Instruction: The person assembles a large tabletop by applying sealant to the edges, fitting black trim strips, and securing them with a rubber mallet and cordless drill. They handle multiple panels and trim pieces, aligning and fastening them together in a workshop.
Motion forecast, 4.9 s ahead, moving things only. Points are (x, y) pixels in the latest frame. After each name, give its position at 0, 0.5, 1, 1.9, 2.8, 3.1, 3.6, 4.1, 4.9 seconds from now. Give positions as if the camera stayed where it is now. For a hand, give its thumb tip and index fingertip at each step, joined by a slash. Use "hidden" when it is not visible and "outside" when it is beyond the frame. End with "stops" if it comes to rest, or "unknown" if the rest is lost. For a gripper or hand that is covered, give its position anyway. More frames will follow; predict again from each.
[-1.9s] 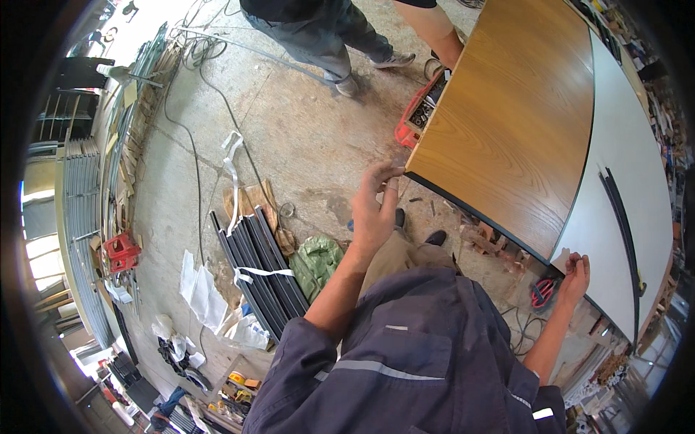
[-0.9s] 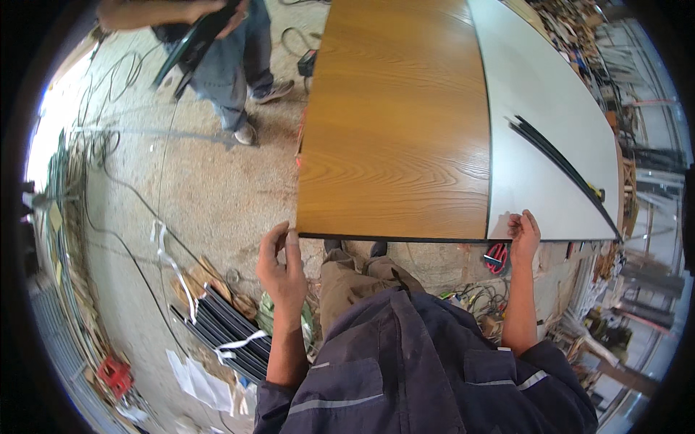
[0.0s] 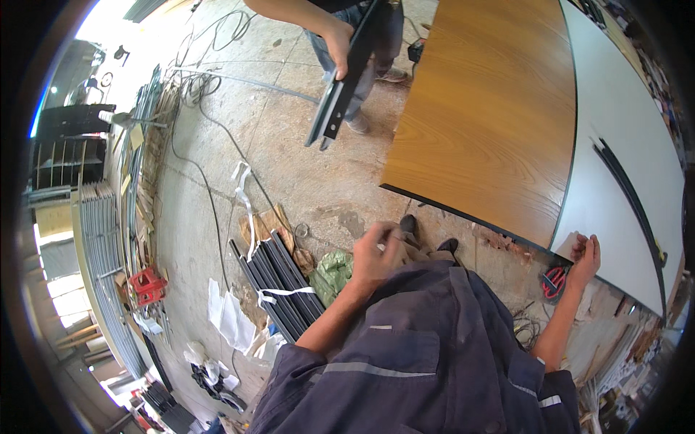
left hand: (396, 233)/(395, 228) (412, 235)/(410, 229) (362, 184)/(366, 176) (361, 109)/(366, 94) (495, 261)/(493, 253) (461, 265)/(456, 258) (386, 283)/(382, 288) (408, 273)/(405, 276) (410, 263)/(405, 269)
right hand: (591, 240)/(590, 233) (593, 242)/(593, 235) (587, 242)/(586, 235) (584, 243)/(583, 235) (574, 238)/(571, 225) (558, 235)/(557, 215) (549, 252)/(545, 234) (548, 257)/(541, 243) (581, 299)/(586, 287)

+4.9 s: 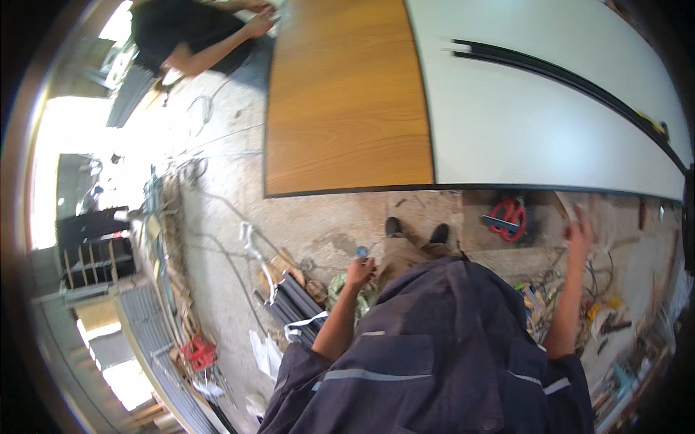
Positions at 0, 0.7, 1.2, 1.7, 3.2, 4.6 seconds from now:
left hand: (372, 257)/(373, 264) (259, 197)/(276, 193) (276, 191)/(290, 191) (276, 194)/(290, 191) (301, 204)/(307, 200) (582, 283)/(576, 277)
right hand: (570, 224)/(572, 208) (564, 258)/(570, 251) (492, 303)/(496, 300) (472, 287)/(479, 283) (469, 317)/(470, 312) (525, 357)/(521, 356)

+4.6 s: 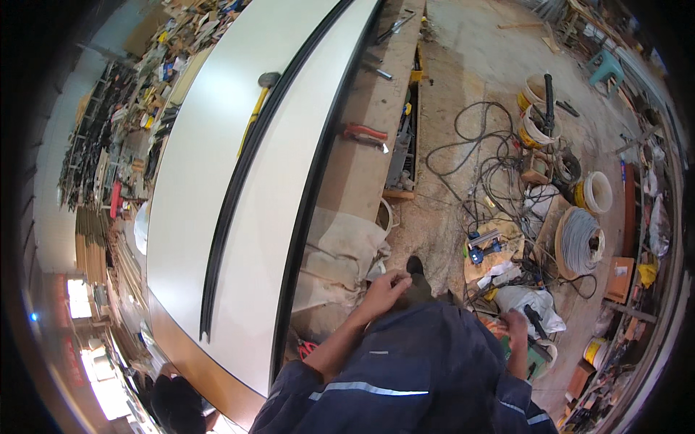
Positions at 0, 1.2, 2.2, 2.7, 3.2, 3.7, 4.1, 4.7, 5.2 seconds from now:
left hand: (408, 283)/(407, 279) (456, 92)/(454, 99) (451, 2)/(448, 7) outside/(452, 1) (433, 6)/(432, 10) (451, 6)/(448, 10) outside outside outside
right hand: (507, 314)/(503, 318) (529, 121)/(527, 124) (526, 76)/(523, 78) (528, 30)/(527, 34) (518, 26)/(517, 31) (516, 34)/(517, 41) (512, 13)/(513, 19) (488, 2)/(488, 8) (484, 5)/(485, 11)

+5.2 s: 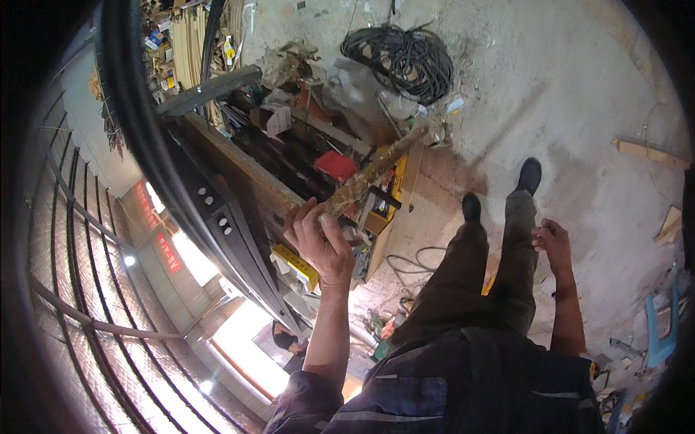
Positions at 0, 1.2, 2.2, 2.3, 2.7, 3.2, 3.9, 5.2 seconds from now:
teal and black cordless drill: hidden hidden hidden hidden hidden (267, 90) (283, 86) (228, 22)
left hand: (328, 215)/(324, 207) (483, 79)/(482, 89) unknown

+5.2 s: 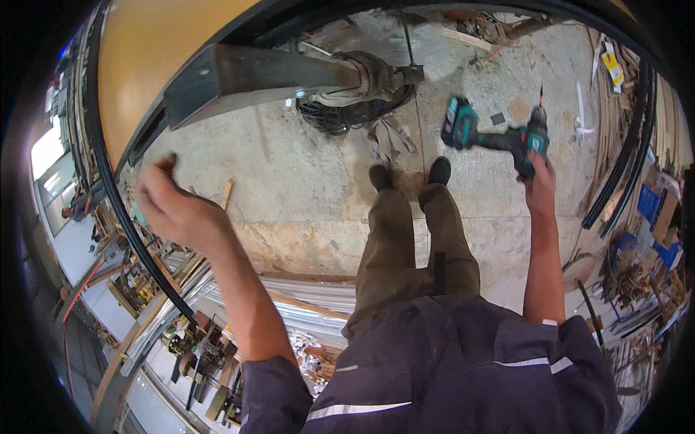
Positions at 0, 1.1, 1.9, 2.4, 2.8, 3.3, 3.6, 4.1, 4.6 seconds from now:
teal and black cordless drill: (500, 139) (532, 296) hidden hidden hidden hidden hidden hidden (166, 387)
small cardboard box of screws: hidden hidden (118, 201) (118, 16) stops
left hand: (153, 165)/(162, 151) (257, 85)/(271, 75) (112, 221)/(128, 206) (132, 117)/(156, 93) (307, 236)/(310, 234) (324, 252)/(325, 247) (328, 269)/(332, 266) (324, 285)/(328, 281) (285, 297)/(290, 295)
right hand: (531, 152)/(526, 148) (547, 337)/(546, 320) unknown

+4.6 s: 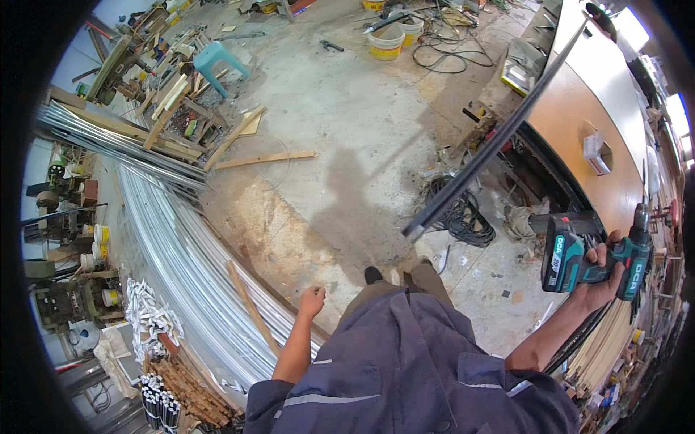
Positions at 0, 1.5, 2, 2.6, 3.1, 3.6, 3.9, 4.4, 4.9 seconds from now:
teal and black cordless drill: (597, 260) (395, 56) (444, 22) outside (565, 12) (587, 43) (593, 64) stops
long black trim strip: (521, 112) (521, 112) (521, 112) (521, 112) (521, 112) (521, 112) (521, 112) (559, 112) (558, 82)
left hand: (322, 289)/(322, 291) (273, 134)/(274, 139) (299, 88)/(296, 96) (378, 49)/(374, 53) (427, 23)/(423, 27) (458, 24)/(454, 27) (503, 17)/(500, 20) (568, 23)/(567, 27) (583, 39)/(575, 41)
right hand: (618, 265)/(622, 236) (407, 90)/(422, 88) (436, 41)/(446, 40) (481, 10)/(497, 15) (559, 31)/(570, 34) (586, 61)/(595, 62) (592, 83)/(600, 83) (574, 74)/(572, 81) (563, 73)/(560, 75)

